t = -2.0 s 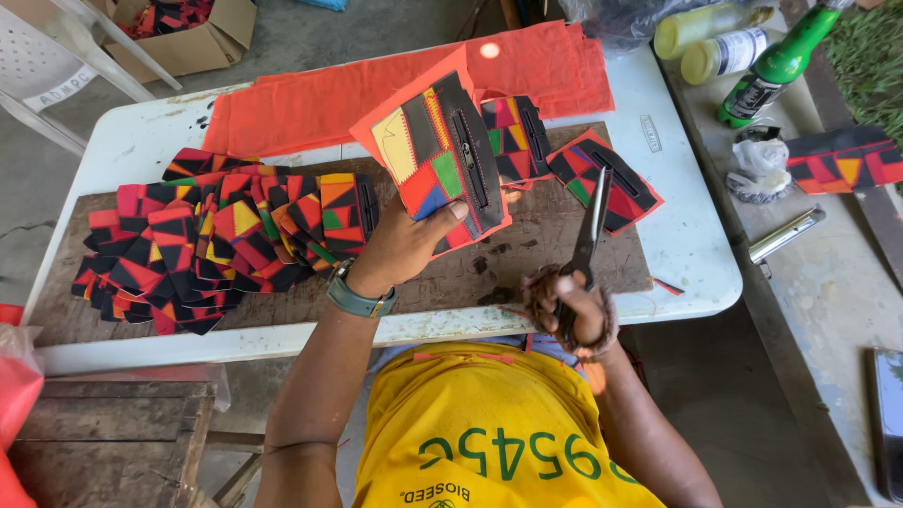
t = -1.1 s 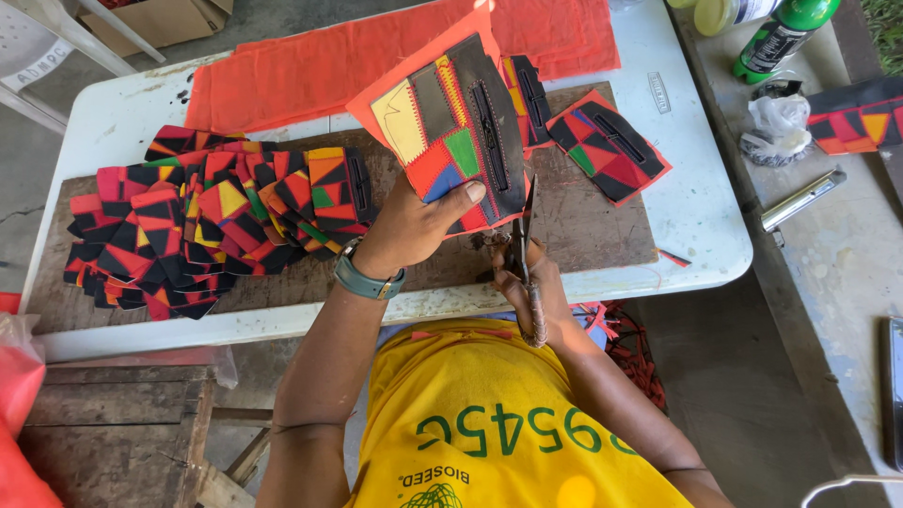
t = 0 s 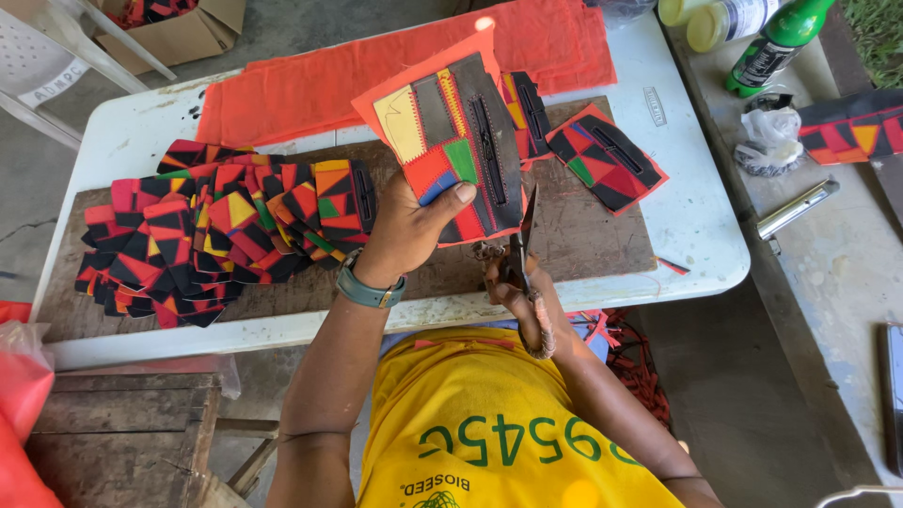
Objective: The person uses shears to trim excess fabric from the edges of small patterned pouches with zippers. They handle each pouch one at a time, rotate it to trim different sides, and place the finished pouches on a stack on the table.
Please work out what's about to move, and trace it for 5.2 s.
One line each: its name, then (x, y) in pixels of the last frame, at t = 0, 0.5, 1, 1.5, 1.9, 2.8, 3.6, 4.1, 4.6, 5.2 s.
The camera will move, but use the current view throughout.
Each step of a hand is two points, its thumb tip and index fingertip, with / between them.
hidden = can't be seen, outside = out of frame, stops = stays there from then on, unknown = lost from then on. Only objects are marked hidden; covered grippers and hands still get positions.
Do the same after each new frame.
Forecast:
large black shears with wrapped handles: (521, 261) (527, 260) (527, 256) (527, 262) (528, 263) (532, 257) (534, 257) (542, 244) (599, 158) (531, 237)
patchwork zipper pouch with cream and blue patches: (449, 145) (457, 158) (454, 160) (462, 189) (462, 187) (477, 220) (482, 246) (473, 249) (471, 180) (449, 163)
left hand: (471, 187)/(471, 164) (478, 200)/(476, 178) (473, 203)/(472, 161) (472, 196)/(471, 171) (474, 195)/(473, 171) (488, 228)/(489, 207) (488, 253)/(498, 228) (481, 257)/(488, 236) (516, 221)/(507, 180) (502, 180)/(501, 168)
right hand: (499, 290)/(494, 281) (503, 286)/(501, 277) (505, 282)/(495, 283) (503, 282)/(500, 283) (504, 282)/(502, 293) (507, 276)/(494, 259) (512, 277)/(501, 253) (514, 263)/(518, 287) (539, 198)/(528, 184) (505, 258)/(505, 252)

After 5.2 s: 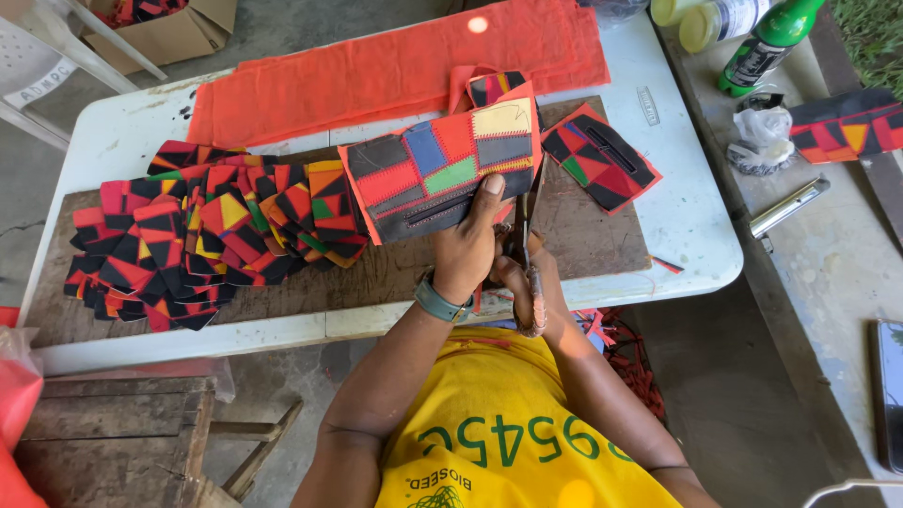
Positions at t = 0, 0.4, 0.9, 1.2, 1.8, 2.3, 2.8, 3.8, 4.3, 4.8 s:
large black shears with wrapped handles: (523, 240) (525, 240) (530, 235) (531, 237) (539, 231) (527, 262) (524, 269) (523, 264) (528, 265) (533, 263)
patchwork zipper pouch with cream and blue patches: (440, 167) (440, 168) (448, 189) (449, 185) (453, 188) (457, 162) (455, 171) (459, 160) (471, 188) (484, 219)
left hand: (493, 183)/(493, 172) (495, 181)/(496, 168) (500, 206)/(506, 202) (497, 205)/(503, 192) (493, 216)/(497, 198) (464, 218)/(482, 191) (463, 224)/(479, 201) (464, 194)/(474, 172) (472, 218)/(480, 200) (483, 244)/(491, 225)
right hand: (498, 261)/(498, 255) (504, 254)/(501, 264) (511, 259)/(501, 247) (508, 254)/(503, 265) (518, 259)/(498, 254) (506, 293)/(496, 275) (502, 299)/(491, 278) (505, 287)/(503, 298) (509, 286)/(504, 295) (504, 282)/(500, 281)

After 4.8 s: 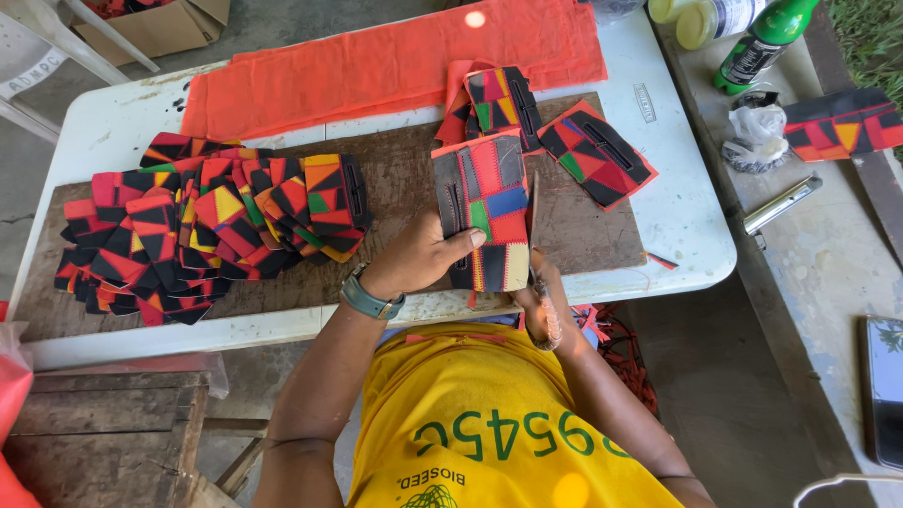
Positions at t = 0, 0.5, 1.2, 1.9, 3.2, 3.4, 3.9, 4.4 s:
large black shears with wrapped handles: (532, 257) (542, 250) (545, 249) (619, 191) (515, 235) (516, 234) (524, 238) (532, 235)
patchwork zipper pouch with cream and blue patches: (484, 212) (502, 229) (502, 247) (505, 222) (440, 182) (443, 181) (444, 171) (459, 188)
left hand: (483, 237)/(492, 219) (491, 216)/(493, 180) (495, 236)/(501, 209) (437, 194)/(473, 152) (490, 189)/(493, 180) (491, 191)/(500, 181) (489, 184)/(493, 171) (498, 203)/(502, 193)
right hand: (504, 275)/(499, 275) (516, 263)/(504, 242) (509, 265)/(502, 249) (568, 222)/(557, 204) (492, 258)/(488, 251) (496, 251)/(493, 255) (504, 256)/(504, 269) (508, 250)/(504, 254)

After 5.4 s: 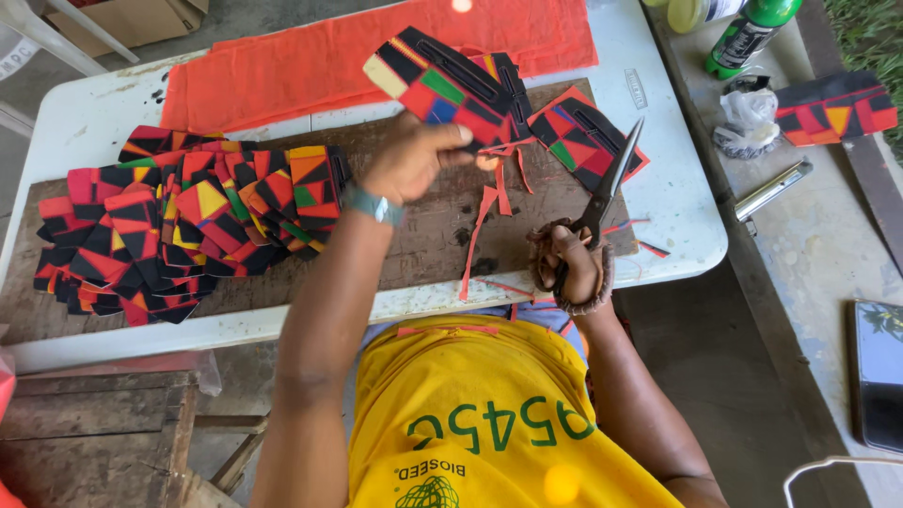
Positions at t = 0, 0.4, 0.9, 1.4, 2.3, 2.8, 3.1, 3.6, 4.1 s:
large black shears with wrapped handles: (593, 217) (593, 219) (592, 218) (588, 211) (557, 219) (509, 242) (511, 242) (512, 245) (521, 251)
patchwork zipper pouch with cream and blue patches: (440, 87) (339, 103) (332, 186) stops
patchwork zipper pouch with yellow stripe: (505, 85) (505, 85) (505, 85) (511, 67) (336, 129) (349, 125) (354, 128) (361, 143) (401, 173)
left hand: (461, 128)/(465, 96) (355, 149)/(363, 119) (480, 125)/(434, 102) (498, 104)/(485, 74) (457, 191)/(464, 161) (456, 182)/(463, 159) (456, 182)/(461, 161) (444, 155)/(451, 129) (455, 184)/(464, 157)
right hand: (561, 229)/(538, 240) (562, 233)/(545, 247) (561, 232)/(557, 249) (555, 229)/(552, 258) (529, 254)/(511, 250) (492, 269)/(490, 261) (489, 260)/(488, 266) (488, 266)/(477, 266) (497, 273)/(495, 274)

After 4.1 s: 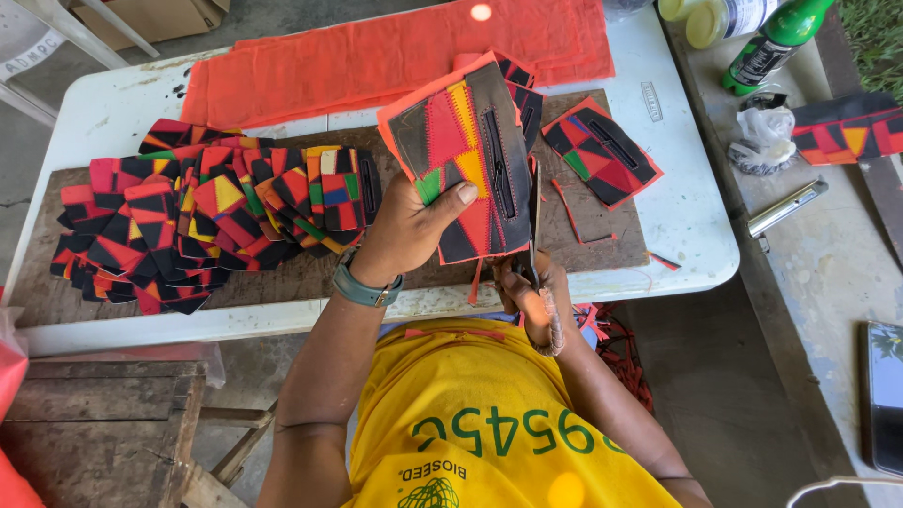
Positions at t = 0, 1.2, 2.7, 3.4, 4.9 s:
large black shears with wrapped handles: (532, 257) (534, 251) (535, 242) (601, 184) (524, 226)
patchwork zipper pouch with yellow stripe: (461, 159) (476, 199) (476, 247) (473, 160) (447, 151)
left hand: (472, 188)/(481, 162) (481, 220)/(486, 189) (480, 231)/(492, 207) (477, 176)/(501, 152) (488, 170)/(498, 149)
right hand: (507, 277)/(505, 278) (507, 266)/(495, 255) (512, 266)/(508, 277) (564, 213)/(551, 202) (500, 247)/(498, 234)

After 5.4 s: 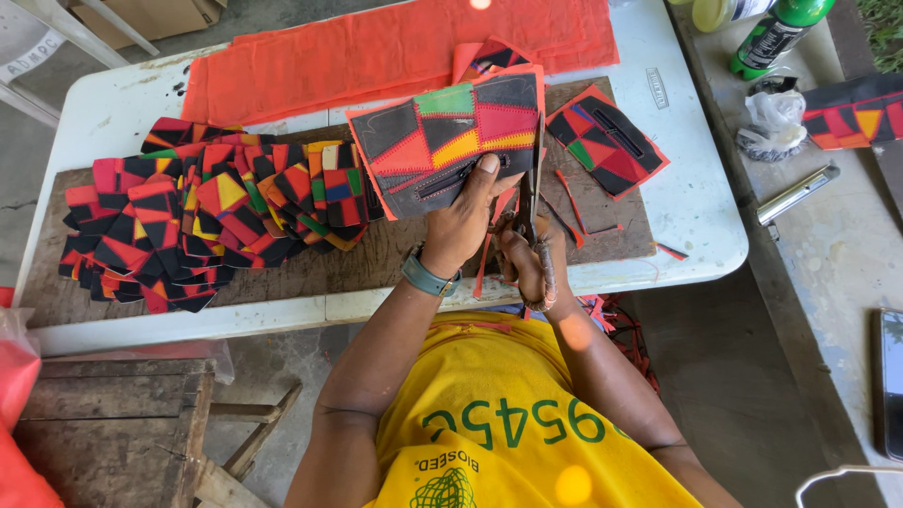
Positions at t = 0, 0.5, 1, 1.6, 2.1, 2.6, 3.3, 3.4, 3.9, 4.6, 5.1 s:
large black shears with wrapped handles: (529, 212) (539, 212) (540, 214) (537, 214) (544, 217) (545, 219) (541, 217) (561, 218) (548, 226) (529, 239) (524, 237)
patchwork zipper pouch with yellow stripe: (447, 143) (459, 171) (464, 179) (461, 164) (467, 188) (464, 189) (455, 172) (442, 166) (456, 118) (466, 125) (471, 120)
left hand: (490, 162)/(503, 141) (499, 188)/(511, 187) (505, 197)/(517, 193) (504, 182)/(517, 168) (510, 206)/(526, 201) (508, 209)/(521, 209) (480, 206)/(478, 185) (464, 214)/(467, 186) (475, 182)/(485, 155) (485, 186)/(496, 166) (483, 182)/(489, 162)
right hand: (505, 233)/(500, 245) (515, 237)/(512, 237) (518, 240)/(509, 233) (515, 238)/(512, 245) (522, 244)/(511, 226) (520, 242)/(510, 240) (519, 247)/(506, 251) (529, 230)/(522, 253) (520, 265)/(510, 250) (508, 265)/(506, 266) (504, 260)/(506, 283)

